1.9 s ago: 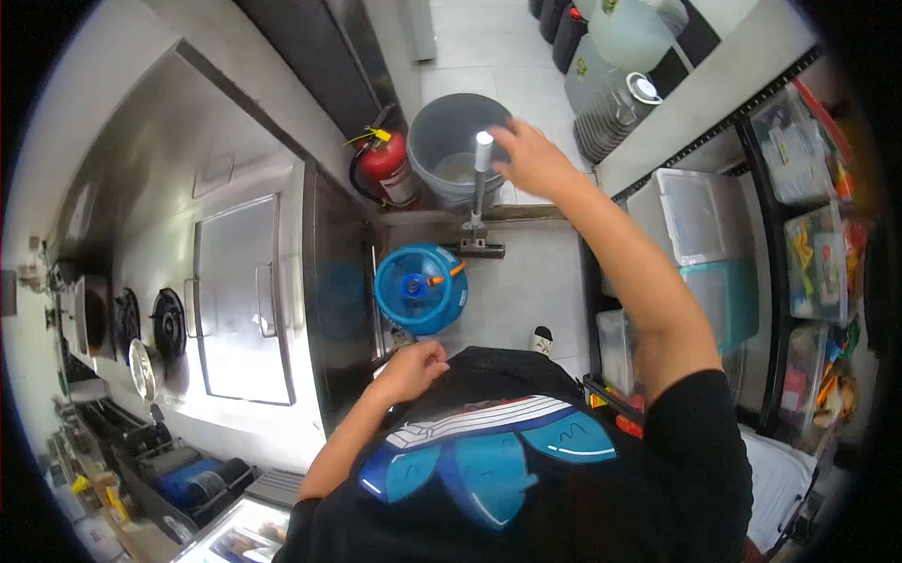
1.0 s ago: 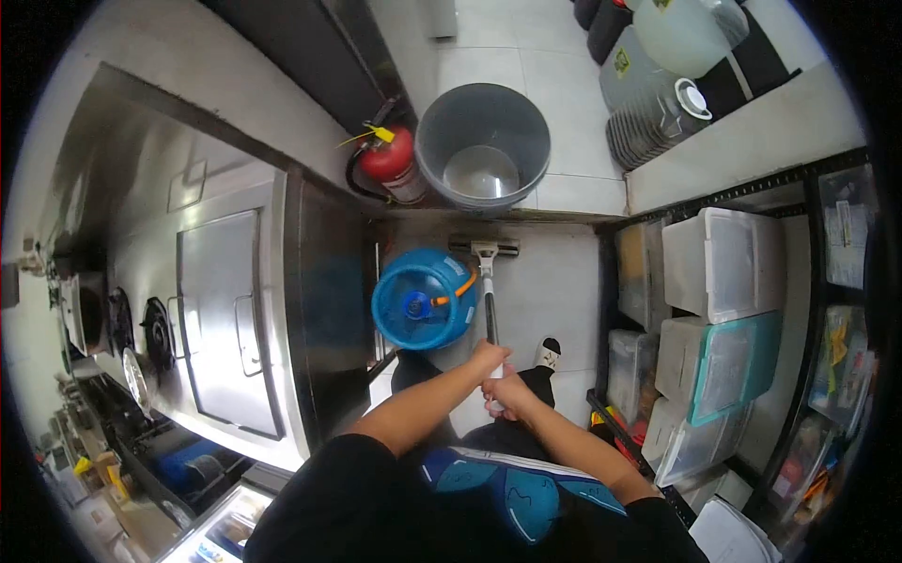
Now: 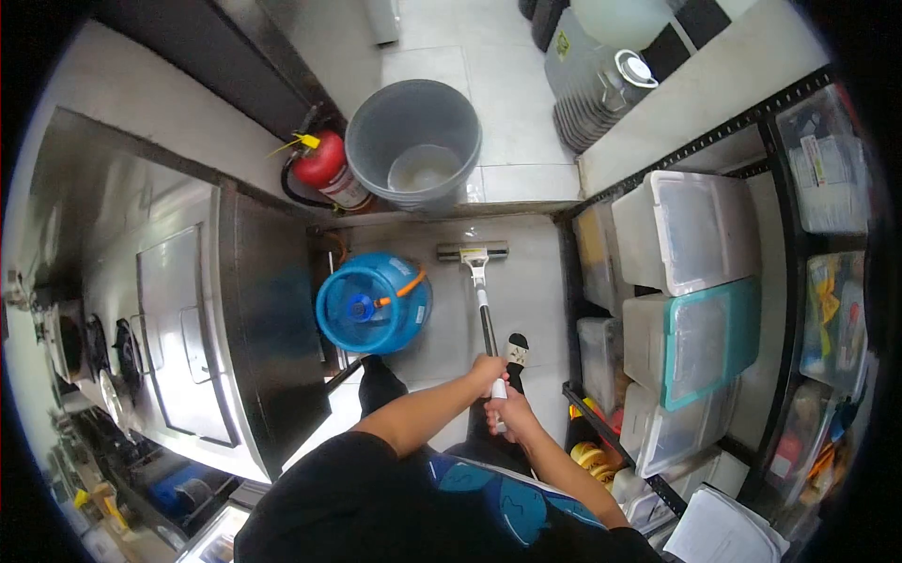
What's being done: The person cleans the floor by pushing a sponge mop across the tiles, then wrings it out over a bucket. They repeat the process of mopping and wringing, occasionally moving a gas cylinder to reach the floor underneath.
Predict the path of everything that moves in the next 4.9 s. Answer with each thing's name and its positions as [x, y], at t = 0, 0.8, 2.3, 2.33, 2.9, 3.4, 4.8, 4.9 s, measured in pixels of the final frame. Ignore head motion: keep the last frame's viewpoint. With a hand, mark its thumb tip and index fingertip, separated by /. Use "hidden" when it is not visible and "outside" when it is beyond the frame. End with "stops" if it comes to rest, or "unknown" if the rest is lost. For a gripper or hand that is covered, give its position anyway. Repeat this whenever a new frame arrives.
sponge mop with metal handle: [483, 304] [503, 299] [538, 340] [543, 348] [558, 429] [479, 424] [497, 390] [500, 389]
left hand: [505, 361]/[504, 366] [524, 350]/[523, 353] [510, 310]/[494, 309] [507, 298]/[489, 292] [424, 125]/[423, 163] [260, 238]/[279, 272] [289, 246]/[311, 268] [293, 245]/[311, 263]
right hand: [487, 406]/[489, 393] [519, 404]/[519, 385] [573, 502]/[574, 483] [579, 522]/[581, 501] outside outside outside/[580, 561] outside/[581, 561]

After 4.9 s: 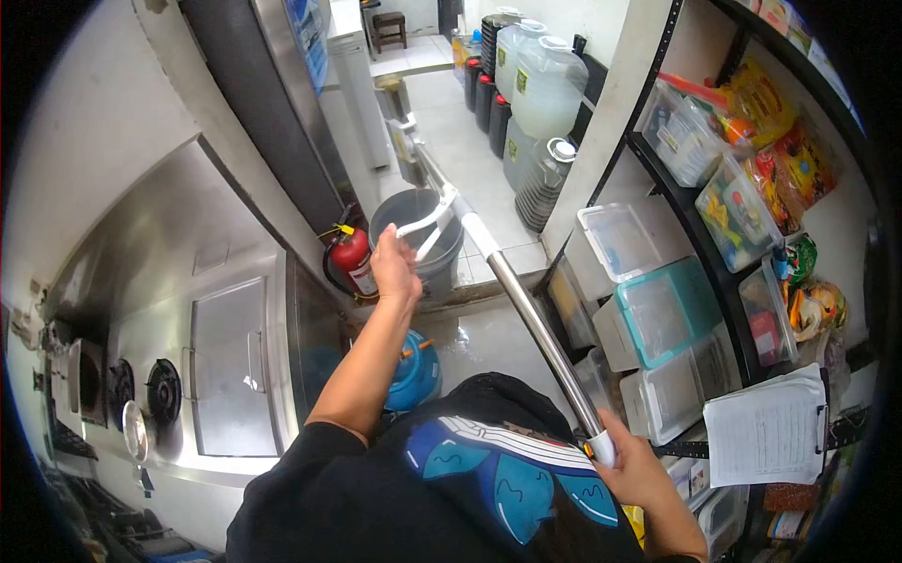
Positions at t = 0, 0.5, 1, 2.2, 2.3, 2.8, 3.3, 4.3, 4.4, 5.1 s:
sponge mop with metal handle: [483, 239] [482, 239] [481, 242] [486, 236] [486, 241] [485, 241] [485, 235] [481, 235] [482, 236] [520, 273]
left hand: [389, 227]/[397, 236] [388, 226]/[396, 246] [373, 200]/[379, 213] [405, 224]/[407, 236] [415, 238]/[418, 253] [411, 236]/[416, 252] [408, 230]/[412, 247] [401, 230]/[408, 246] [401, 225]/[405, 243] [481, 176]/[471, 189]
right hand: [592, 465]/[600, 413] [592, 464]/[600, 411] [591, 466]/[600, 412] [585, 455]/[595, 404] [582, 453]/[591, 403] [580, 458]/[592, 410] [587, 458]/[595, 406] [586, 450]/[593, 397] [588, 449]/[592, 396] [608, 475]/[597, 432]

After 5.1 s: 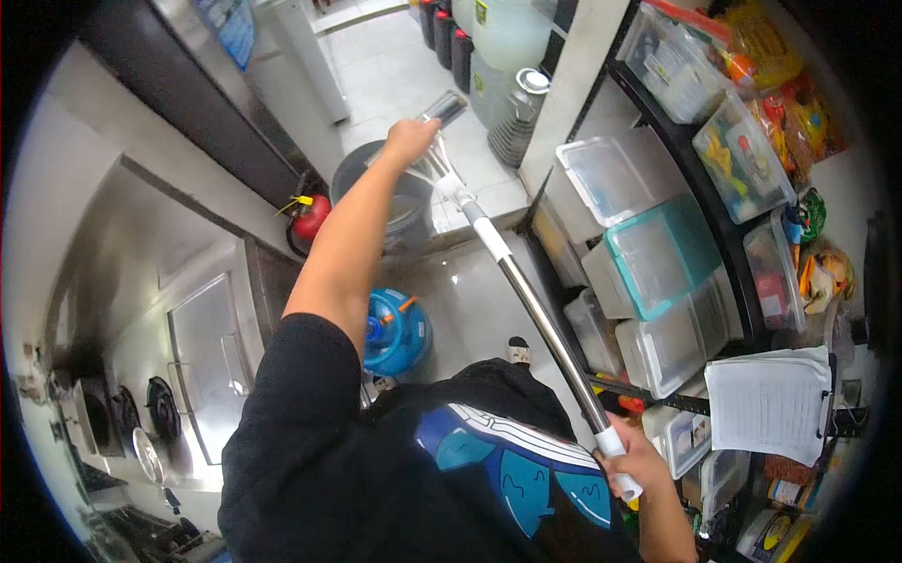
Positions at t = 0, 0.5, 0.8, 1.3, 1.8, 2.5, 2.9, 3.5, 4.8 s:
sponge mop with metal handle: [492, 241] [562, 306] [532, 317] [482, 296] [489, 300] [508, 279] [510, 299] [476, 286] [459, 321]
blue gas cylinder: [393, 332] [393, 332] [393, 332] [393, 332] [393, 332] [393, 332] [393, 332] [393, 332] [392, 354]
left hand: [438, 125]/[428, 140] [530, 211]/[514, 214] [406, 256]/[400, 252] [314, 383]/[315, 370] [309, 378]/[301, 361] [314, 377]/[300, 359] [316, 374]/[299, 357] [310, 374]/[296, 361] [421, 382]/[408, 387]
right hand: [603, 469]/[592, 418] [641, 494]/[633, 461] [582, 403]/[580, 396] [506, 376]/[509, 370] [517, 378]/[517, 370] [535, 345]/[539, 330] [560, 363]/[559, 344] [515, 343]/[518, 329] [522, 386]/[519, 364]

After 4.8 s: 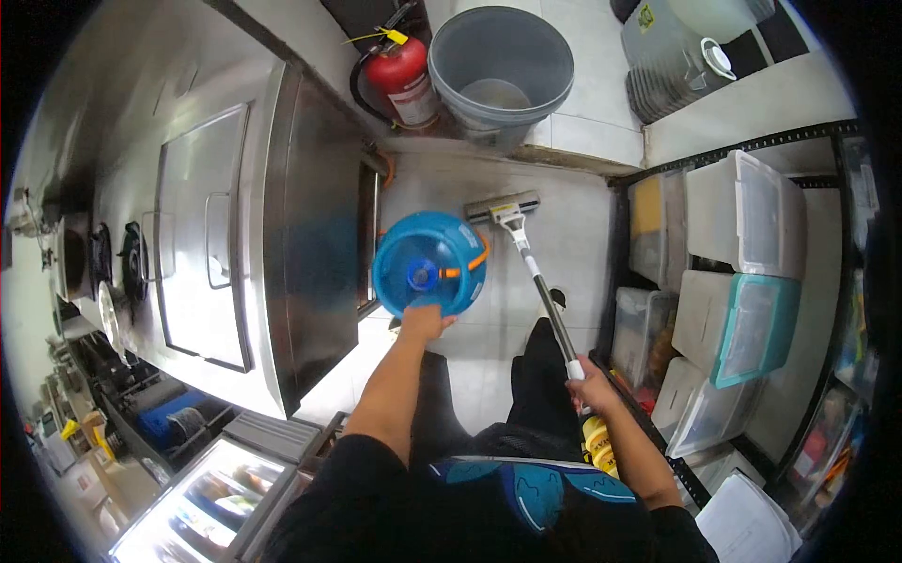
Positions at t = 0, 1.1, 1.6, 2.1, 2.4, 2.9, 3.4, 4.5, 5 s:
sponge mop with metal handle: [534, 270] [474, 227] [453, 207] [454, 208] [424, 244] [396, 222] [397, 219] [527, 266] [535, 241]
blue gas cylinder: [430, 265] [426, 311] stops
left hand: [454, 319]/[435, 316] [326, 320]/[318, 306] [316, 329]/[305, 311] [311, 326]/[299, 313] [309, 325]/[296, 316] [309, 324]/[298, 315] [308, 327]/[298, 319] [312, 323]/[302, 325] [316, 322]/[305, 322]
right hand: [570, 386]/[576, 355] [460, 334]/[476, 310] [422, 256]/[428, 252] [436, 267]/[440, 267] [412, 305]/[417, 303] [361, 286]/[373, 275] [364, 276]/[375, 269] [535, 358]/[545, 335] [532, 333]/[544, 311]

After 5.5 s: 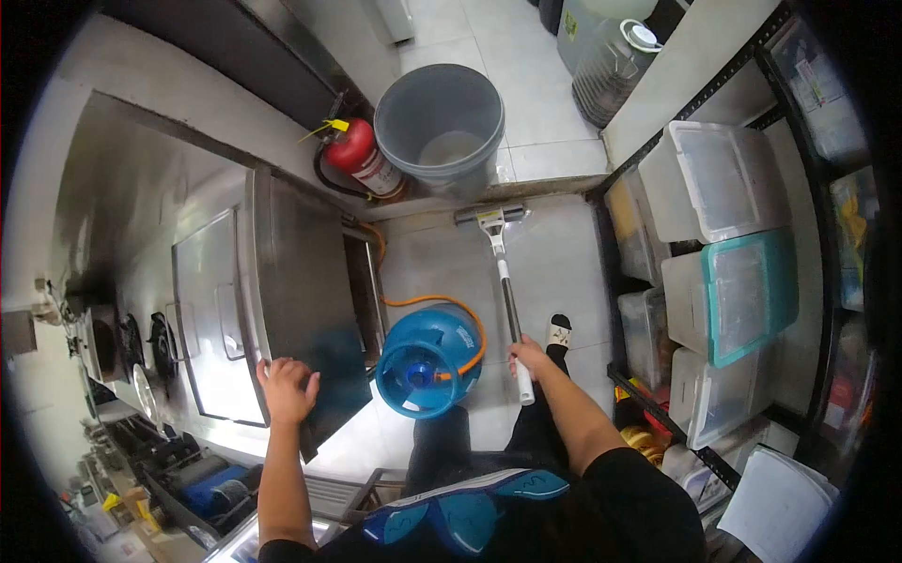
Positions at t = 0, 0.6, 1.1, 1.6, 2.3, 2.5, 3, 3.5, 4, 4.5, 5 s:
sponge mop with metal handle: [503, 272] [499, 270] [514, 271] [528, 285] [571, 369] [549, 303] [516, 315] [506, 329] [518, 318] [524, 298] [509, 276]
left hand: [315, 377]/[307, 377] [318, 373]/[312, 371] [319, 370]/[313, 370] [318, 372]/[312, 371] [506, 225]/[485, 207] [459, 101]/[445, 116] [344, 172]/[351, 189] [328, 256]/[338, 295] [350, 248]/[356, 288] [356, 237]/[360, 283] [336, 230]/[342, 268]
right hand: [509, 352]/[513, 340] [495, 307]/[496, 310] [521, 304]/[521, 313] [538, 337]/[540, 338] [592, 481]/[599, 469] [577, 452]/[587, 429] [552, 482]/[563, 451] [541, 477]/[562, 441] [543, 464]/[563, 429] [535, 446]/[550, 382] [529, 446]/[543, 373]

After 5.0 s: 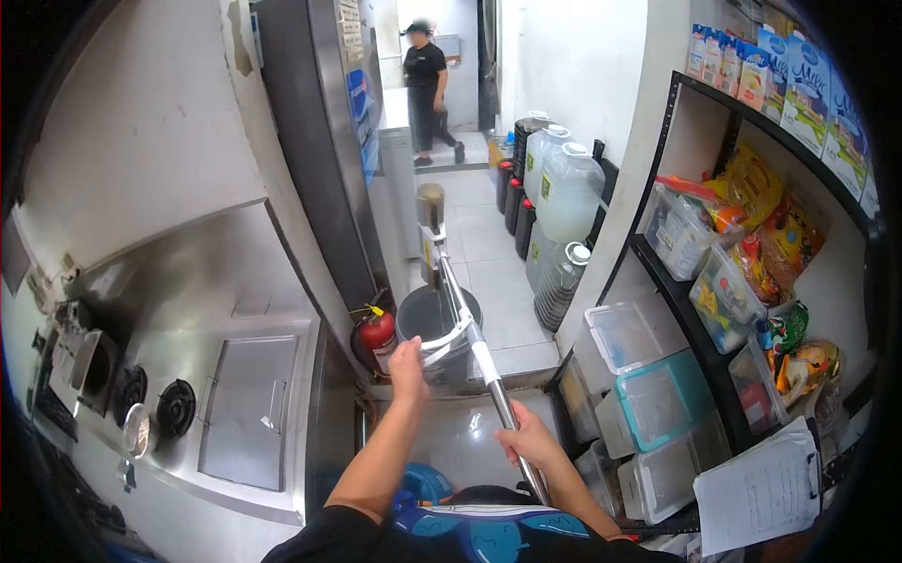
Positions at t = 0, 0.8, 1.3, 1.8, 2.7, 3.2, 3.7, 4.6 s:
sponge mop with metal handle: [482, 355] [494, 353] [491, 353] [487, 349] [495, 362] [526, 411] [533, 476] [533, 421]
left hand: [416, 338]/[416, 353] [418, 289]/[425, 301] [416, 288]/[417, 301] [429, 338]/[431, 349] [421, 296]/[423, 313] [517, 323]/[493, 317] [523, 424]/[509, 416] [343, 461]/[342, 447]
right hand: [495, 434]/[499, 404] [507, 429]/[508, 402] [506, 423]/[506, 396] [502, 421]/[503, 393] [511, 433]/[508, 408] [565, 513]/[556, 487] outside [545, 484]/[547, 482]

